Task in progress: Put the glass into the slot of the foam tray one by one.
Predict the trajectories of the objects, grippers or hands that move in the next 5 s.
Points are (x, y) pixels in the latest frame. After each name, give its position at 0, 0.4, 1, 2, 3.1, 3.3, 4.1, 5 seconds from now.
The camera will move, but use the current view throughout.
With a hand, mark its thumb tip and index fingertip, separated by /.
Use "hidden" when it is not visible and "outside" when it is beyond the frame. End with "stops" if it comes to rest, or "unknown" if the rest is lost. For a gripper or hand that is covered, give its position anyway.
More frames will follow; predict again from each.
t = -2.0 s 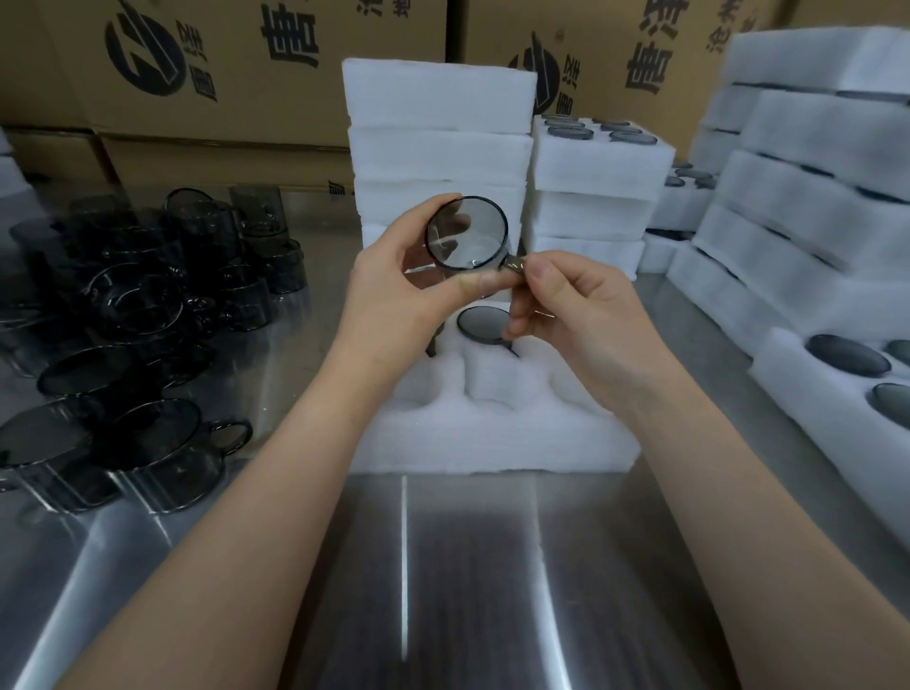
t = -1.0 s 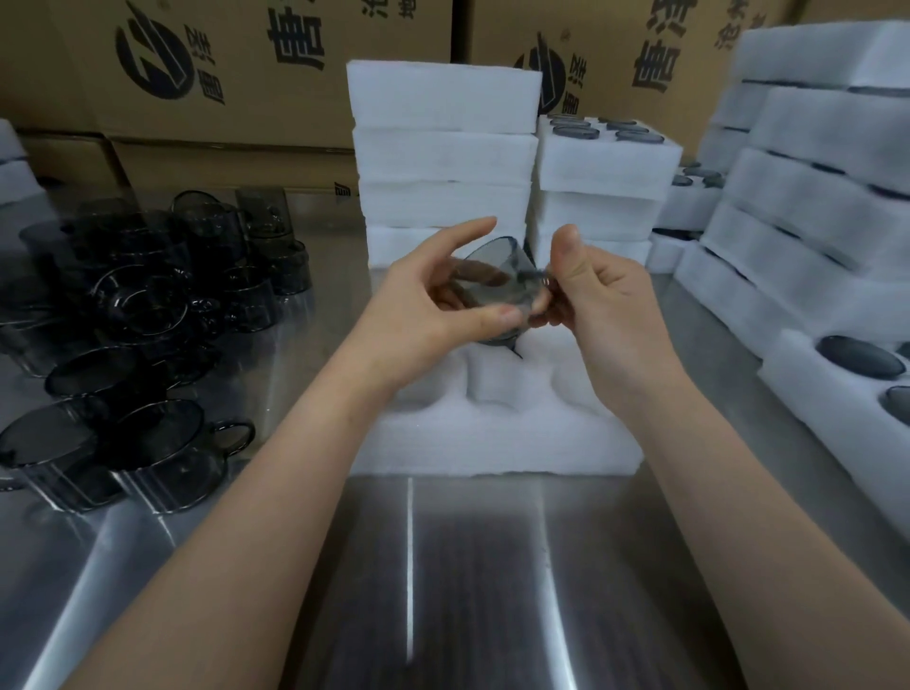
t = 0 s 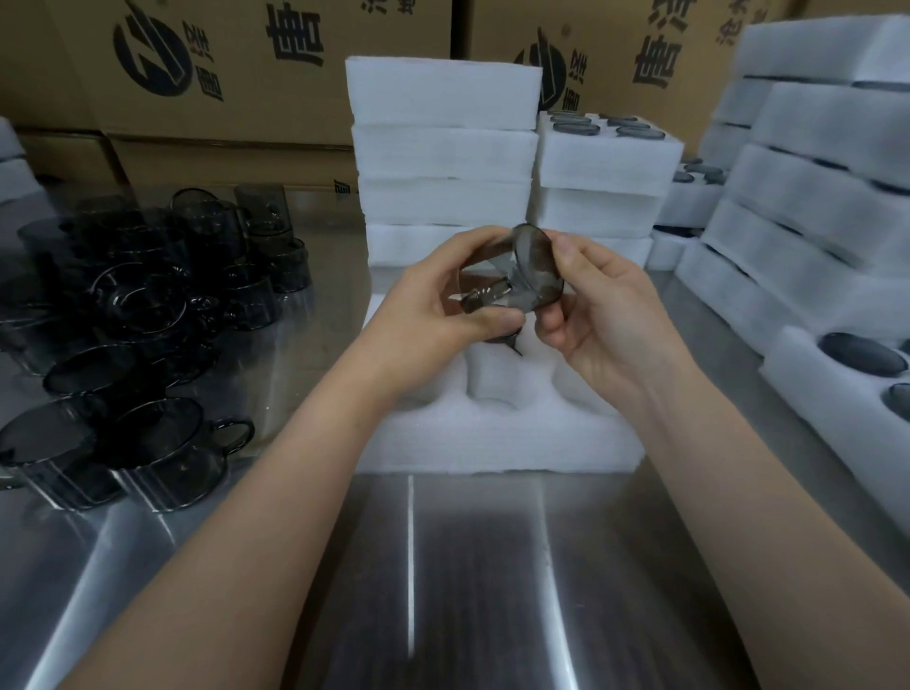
smoky glass mug: (512, 270) (502, 274) (505, 284) (521, 285) (522, 291) (519, 288) (519, 262) (569, 302)
left hand: (514, 322)/(512, 242) (515, 321)/(506, 251) (511, 330)/(516, 208) (529, 327)/(523, 224) (539, 333)/(536, 212) (554, 347)/(541, 214) (529, 309)/(515, 207) (421, 290)/(438, 279)
right hand: (548, 241)/(529, 243) (510, 263)/(525, 254) (493, 282)/(542, 263) (553, 236)/(502, 247) (538, 229)/(484, 238) (533, 233)/(484, 238) (562, 231)/(569, 251) (552, 290)/(568, 242)

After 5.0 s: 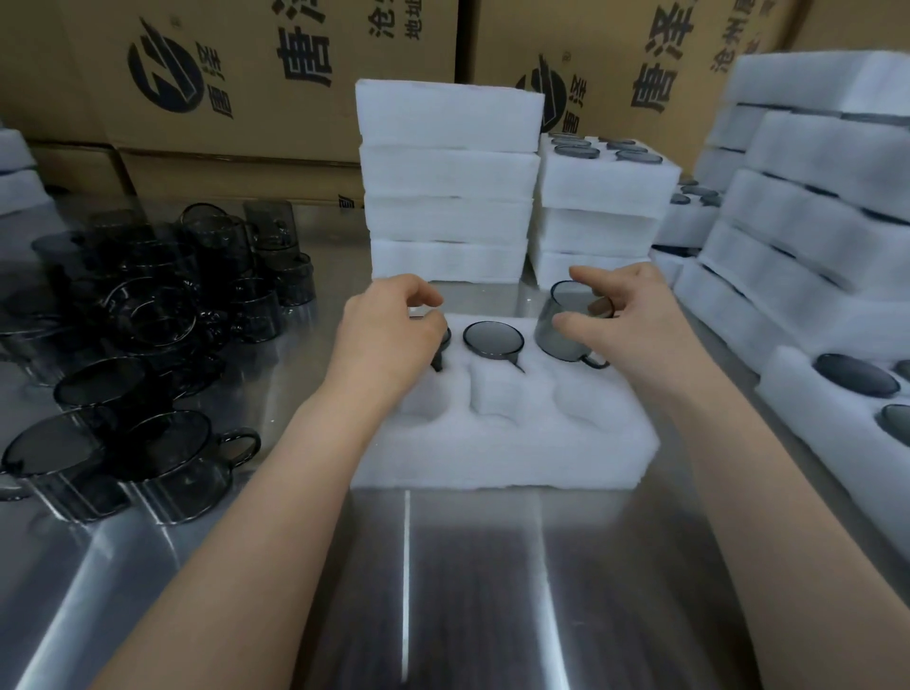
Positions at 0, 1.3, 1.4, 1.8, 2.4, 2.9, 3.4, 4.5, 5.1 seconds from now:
smoky glass mug: (570, 322) (553, 343) (554, 342) (553, 341) (554, 341) (552, 342) hidden hidden hidden
smoky glass mug: hidden hidden hidden hidden hidden (435, 235) (520, 284) (505, 290) (516, 314)
left hand: (426, 307)/(443, 297) (325, 263)/(285, 220) (309, 269)/(263, 229) (253, 286)/(229, 259) (222, 261)/(241, 245) (400, 245)/(436, 190) (515, 316)/(502, 196) (517, 338)/(511, 257) (532, 341)/(525, 266)
right hand: (554, 309)/(569, 263) (538, 332)/(536, 300) (538, 332)/(536, 300) (539, 333)/(536, 299) (538, 334)/(535, 301) (538, 289)/(547, 234) (553, 256)/(514, 260) (491, 326)/(492, 266) (526, 276)/(524, 288)

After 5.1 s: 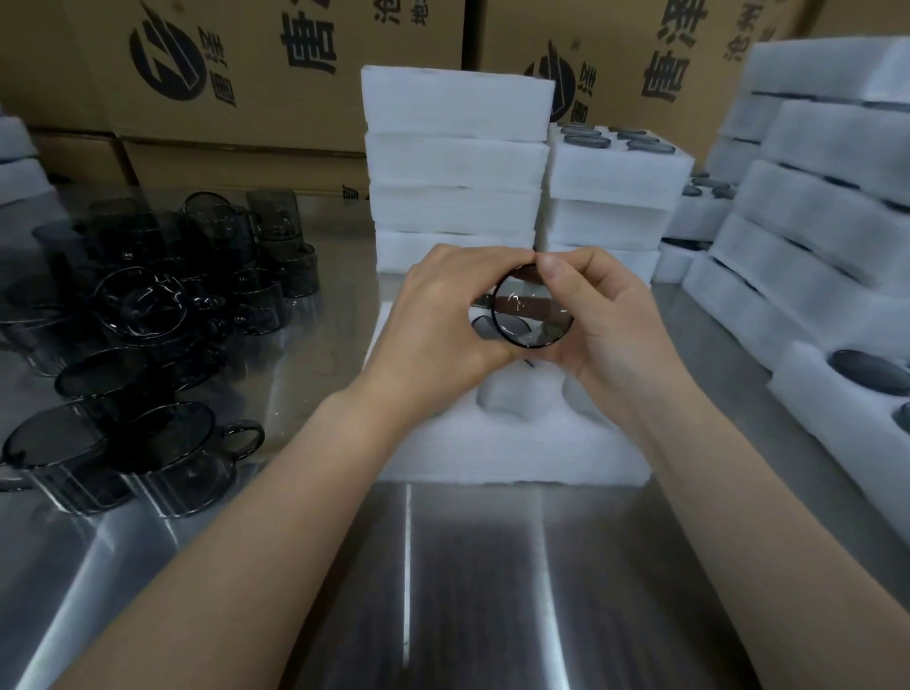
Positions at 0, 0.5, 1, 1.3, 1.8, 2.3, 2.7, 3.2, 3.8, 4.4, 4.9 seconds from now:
smoky glass mug: (526, 306) (505, 279) (504, 293) (519, 309) (492, 277) (515, 297) (511, 291) (511, 302) (507, 300) (494, 270) (511, 277)
left hand: (541, 333)/(536, 256) (518, 320)/(491, 242) (512, 323)/(508, 239) (511, 329)/(529, 251) (526, 325)/(504, 246) (530, 333)/(526, 248) (539, 337)/(532, 237) (534, 346)/(519, 257) (457, 320)/(523, 245) (527, 322)/(501, 225) (535, 323)/(506, 217)
right hand: (537, 267)/(535, 279) (553, 250)/(504, 252) (486, 310)/(526, 269) (535, 250)/(554, 287) (518, 296)/(516, 257) (553, 251)/(549, 273) (549, 261)/(526, 260) (565, 232)/(547, 289) (545, 251)/(565, 306) (550, 269)/(519, 246) (517, 257)/(520, 237)

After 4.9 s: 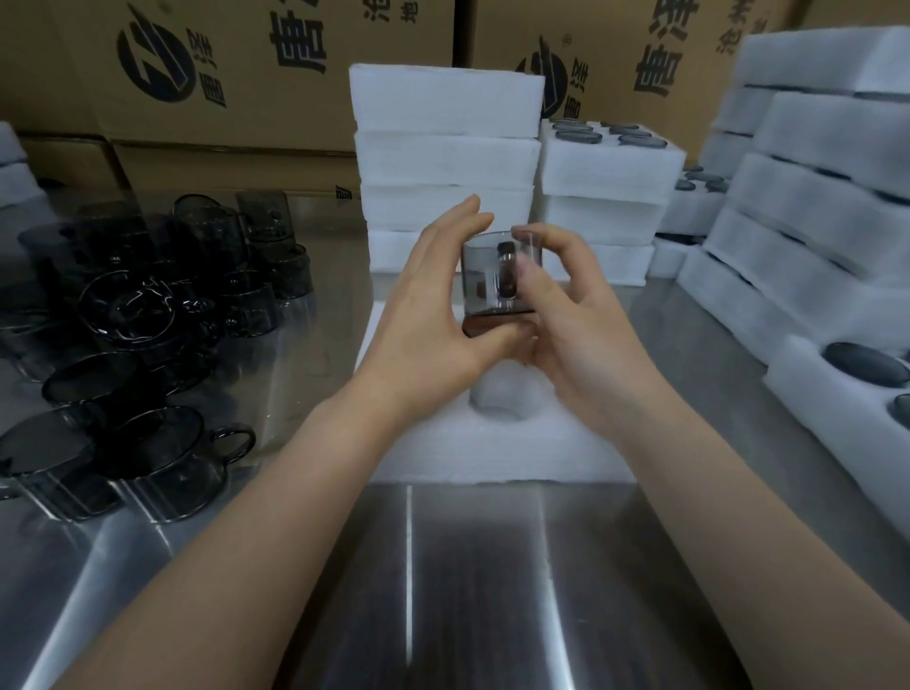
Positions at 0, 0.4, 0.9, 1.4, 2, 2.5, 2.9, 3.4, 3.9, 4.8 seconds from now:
smoky glass mug: (500, 275) (505, 286) (517, 288) (507, 279) (523, 287) (511, 281) (508, 299) (491, 264) (514, 293) (445, 347)
left hand: (526, 321)/(495, 215) (528, 319)/(513, 229) (529, 335)/(512, 258) (530, 326)/(495, 199) (518, 326)/(530, 229) (537, 330)/(505, 220) (546, 334)/(528, 236) (514, 297)/(482, 200) (511, 316)/(513, 215) (390, 318)/(399, 300)
right hand: (506, 255)/(509, 235) (510, 253)/(488, 242) (558, 242)/(508, 259) (540, 232)/(484, 255) (553, 243)/(508, 265) (545, 235)/(488, 259) (534, 250)/(528, 267) (565, 236)/(525, 252) (552, 229)/(507, 258) (430, 261)/(430, 310)

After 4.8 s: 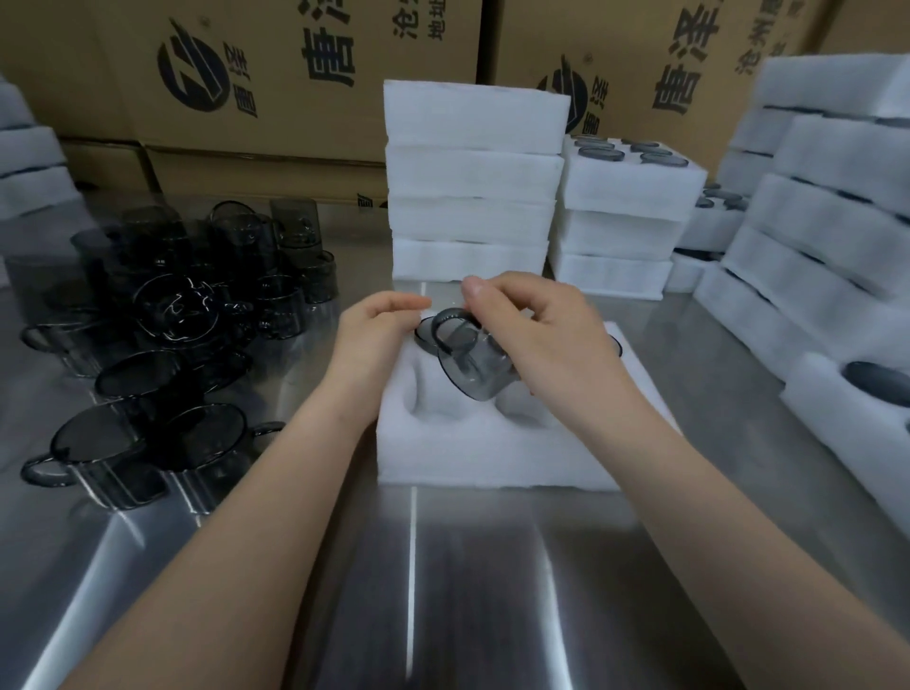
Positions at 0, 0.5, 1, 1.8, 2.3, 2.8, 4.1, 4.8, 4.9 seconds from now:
smoky glass mug: (476, 354) (446, 359) (434, 376) (429, 397) (450, 400) stops
smoky glass mug: (282, 307) (282, 307) (282, 307) (282, 307) (282, 307) (276, 301) (528, 278) (515, 280) (520, 289)
left hand: (418, 324)/(426, 308) (420, 338)/(434, 314) (410, 325)/(426, 317) (410, 323)/(430, 304) (387, 298)/(401, 279) (335, 313)/(320, 313) (545, 308)/(503, 220) (531, 337)/(511, 252) (536, 345)/(521, 258)
right hand: (467, 273)/(464, 319) (398, 344)/(419, 292) (376, 365)/(412, 334) (372, 445)/(412, 334) (456, 331)/(468, 362) (473, 335)/(456, 353) (560, 261)/(543, 264) (554, 251)/(546, 278) (553, 250)/(534, 280)

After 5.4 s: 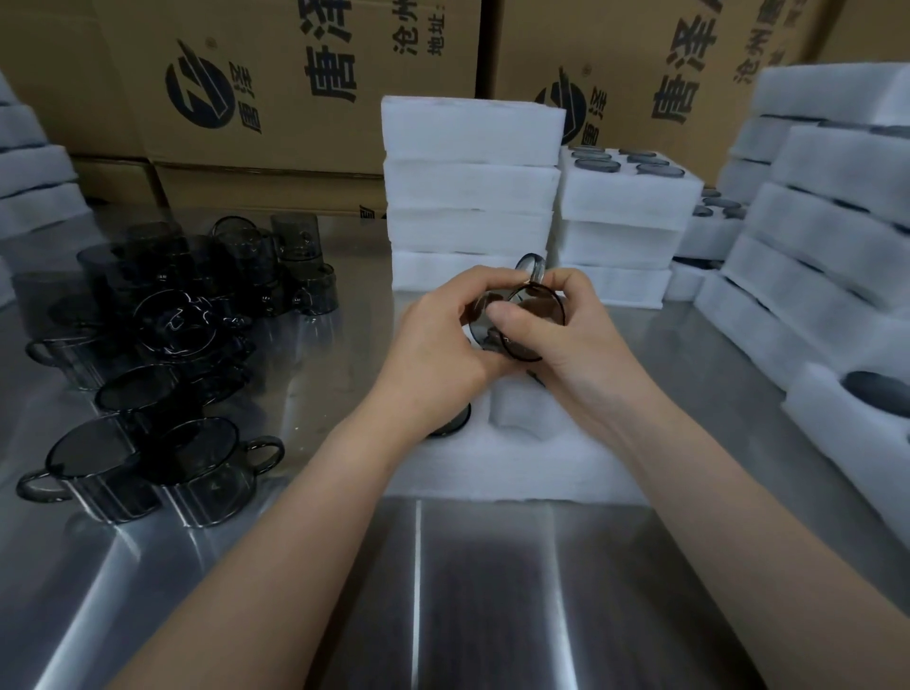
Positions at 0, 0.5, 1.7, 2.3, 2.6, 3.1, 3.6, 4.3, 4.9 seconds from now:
smoky glass mug: (516, 320) (493, 290) (526, 311) (508, 298) (507, 301) (487, 290) (469, 268) (511, 301) (517, 315)
left hand: (531, 361)/(527, 276) (499, 339)/(483, 264) (550, 320)/(500, 225) (505, 328)/(503, 245) (505, 341)/(522, 235) (519, 308)/(461, 231) (483, 293)/(464, 257) (522, 350)/(504, 258) (529, 357)/(518, 263)
right hand: (491, 316)/(519, 286) (490, 325)/(492, 272) (540, 276)/(529, 274) (554, 255)/(539, 294) (541, 264)/(565, 319) (534, 270)/(527, 322) (526, 278)/(514, 289) (534, 260)/(517, 281) (497, 305)/(520, 282)

